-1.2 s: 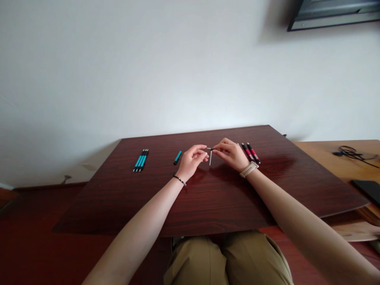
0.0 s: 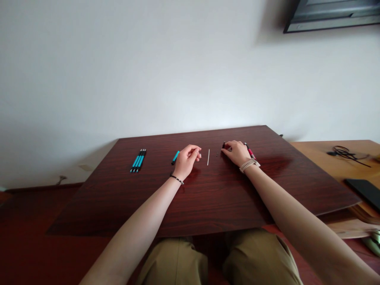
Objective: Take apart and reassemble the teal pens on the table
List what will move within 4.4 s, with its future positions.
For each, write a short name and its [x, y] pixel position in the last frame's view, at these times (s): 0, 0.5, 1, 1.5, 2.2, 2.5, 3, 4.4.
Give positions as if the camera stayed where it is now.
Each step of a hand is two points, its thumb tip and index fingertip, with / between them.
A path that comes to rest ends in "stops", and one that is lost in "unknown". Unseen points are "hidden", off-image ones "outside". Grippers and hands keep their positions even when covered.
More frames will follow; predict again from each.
left hand: [199, 150]/[201, 151] [199, 149]/[200, 151] [199, 151]/[200, 152] [210, 166]/[213, 166] [206, 164]/[208, 164] [205, 164]/[204, 167] [198, 165]/[198, 168] [204, 166]/[205, 166]
right hand: [223, 149]/[225, 150] [226, 150]/[225, 139] [225, 145]/[223, 144] [219, 154]/[218, 153] [219, 156]/[219, 156] [220, 154]/[220, 154] [217, 154]/[217, 154] [222, 141]/[224, 136]

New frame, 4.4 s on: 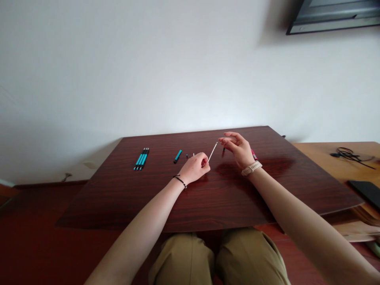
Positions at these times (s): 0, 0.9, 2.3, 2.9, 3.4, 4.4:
white ink refill: [213, 152] [213, 155] [216, 158] [217, 159] [216, 162] [216, 167]
left hand: [206, 164]/[207, 165] [206, 167]/[207, 167] [189, 147]/[189, 150] [186, 146]/[187, 149] [190, 151]/[192, 150] [195, 152]/[195, 154]
right hand: [224, 140]/[225, 136] [220, 144]/[220, 141] [216, 157]/[215, 156] [215, 158]/[215, 159] [215, 157]/[214, 157] [213, 156]/[210, 155]

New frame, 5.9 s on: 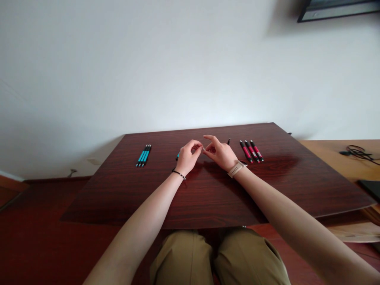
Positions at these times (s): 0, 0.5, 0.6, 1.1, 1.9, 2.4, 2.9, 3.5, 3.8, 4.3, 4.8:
teal pen barrel: [178, 156] [178, 156] [178, 156] [179, 153] [181, 149] [181, 145] [192, 145] [196, 147] [197, 147] [196, 147] [194, 143]
left hand: [201, 148]/[202, 148] [203, 150]/[205, 149] [201, 148]/[205, 147] [177, 149]/[179, 142] [181, 152]/[181, 147] [179, 146]/[180, 147] [195, 145]/[196, 144] [198, 148]/[199, 146] [199, 148]/[199, 147] [199, 148]/[200, 146] [197, 144]/[197, 142]
right hand: [206, 152]/[204, 138] [205, 152]/[203, 138] [205, 152]/[203, 138] [206, 151]/[204, 146] [207, 149]/[203, 146] [208, 149]/[203, 145] [207, 145]/[206, 145] [208, 145]/[206, 145] [207, 146]/[205, 145] [208, 147]/[205, 142] [211, 147]/[205, 138]

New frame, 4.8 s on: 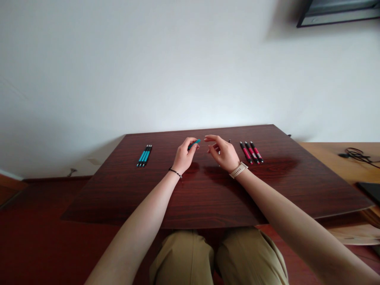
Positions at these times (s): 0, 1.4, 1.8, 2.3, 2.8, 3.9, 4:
teal pen barrel: [195, 144] [183, 145] [185, 146] [193, 149] [202, 152] stops
white ink refill: [220, 165] [213, 163] [214, 165] [211, 150] [218, 142] [209, 147] [209, 147]
left hand: [197, 145]/[198, 143] [179, 135]/[184, 150] [182, 137]/[184, 151] [194, 141]/[193, 155] [207, 153]/[208, 154] stops
right hand: [212, 148]/[206, 139] [218, 165]/[219, 168] [221, 167]/[221, 169] [212, 153]/[212, 153] [216, 141]/[220, 142] [213, 143]/[204, 143] [213, 142]/[203, 144]

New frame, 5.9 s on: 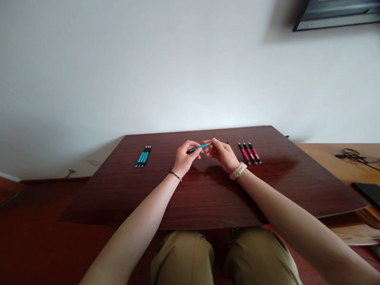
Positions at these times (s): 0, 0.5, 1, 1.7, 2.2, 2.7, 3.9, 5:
teal pen barrel: [197, 148] [198, 148] [207, 146] [205, 145] [206, 146] [208, 153] [209, 148] [210, 146]
white ink refill: [211, 142] [213, 142] [219, 142] [217, 141] [220, 141] hidden [222, 138] [224, 138]
small dark pen end cap: hidden hidden hidden hidden hidden [187, 154] [200, 154] [201, 151]
left hand: [202, 149]/[198, 148] [203, 151]/[200, 149] [197, 149]/[204, 145] [198, 149]/[203, 145] [186, 149]/[189, 146] [189, 155]/[190, 154] [200, 155]/[200, 154] [201, 152]/[201, 151]
right hand: [214, 139]/[204, 144] [213, 140]/[203, 147] [221, 134]/[214, 142] [218, 136]/[212, 141] [222, 133]/[213, 143] [213, 142]/[209, 151] [219, 137]/[212, 146] [224, 134]/[214, 143]

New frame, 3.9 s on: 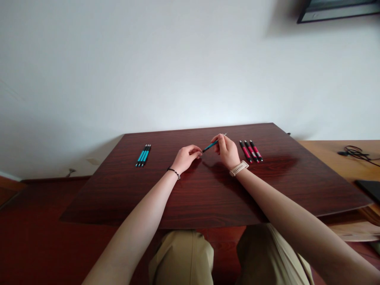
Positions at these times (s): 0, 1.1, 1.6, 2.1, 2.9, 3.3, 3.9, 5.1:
left hand: [201, 153]/[201, 153] [202, 151]/[202, 150] [201, 148]/[202, 153] stops

